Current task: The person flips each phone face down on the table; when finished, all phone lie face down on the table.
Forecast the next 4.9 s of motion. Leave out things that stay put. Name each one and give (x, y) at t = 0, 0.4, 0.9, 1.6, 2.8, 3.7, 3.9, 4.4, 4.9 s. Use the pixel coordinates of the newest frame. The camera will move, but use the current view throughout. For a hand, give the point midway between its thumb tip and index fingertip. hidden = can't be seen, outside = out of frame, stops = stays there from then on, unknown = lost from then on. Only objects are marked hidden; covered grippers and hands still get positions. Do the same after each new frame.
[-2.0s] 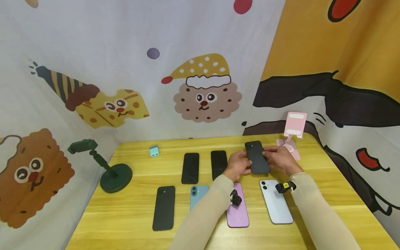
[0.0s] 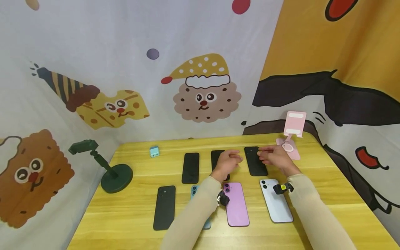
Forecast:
black phone: (217, 160) (217, 160) (217, 160) (219, 165) (224, 163) (226, 161) (226, 160) (226, 162) (224, 164)
left hand: (243, 156) (226, 156) (213, 157) (212, 157) (225, 156) (223, 159) (222, 159) (220, 159) (219, 160)
right hand: (260, 151) (248, 150) (232, 153) (226, 157) (225, 154) (233, 152) (233, 153) (233, 156) (233, 159)

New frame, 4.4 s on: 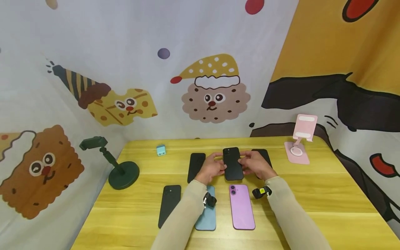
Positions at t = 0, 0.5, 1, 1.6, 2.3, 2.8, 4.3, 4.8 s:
left hand: (227, 160) (226, 161) (226, 161) (225, 160) (207, 157) (192, 158) (195, 156) (203, 157)
right hand: (240, 158) (240, 160) (239, 160) (238, 161) (228, 157) (213, 156) (201, 158) (202, 156)

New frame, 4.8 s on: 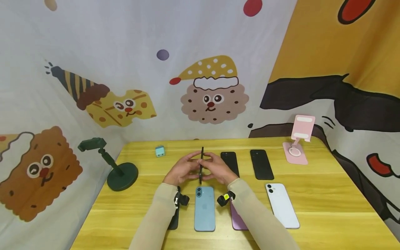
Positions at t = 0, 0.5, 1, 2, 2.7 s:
left hand: (202, 158) (204, 161) (200, 159) (193, 161) (192, 163)

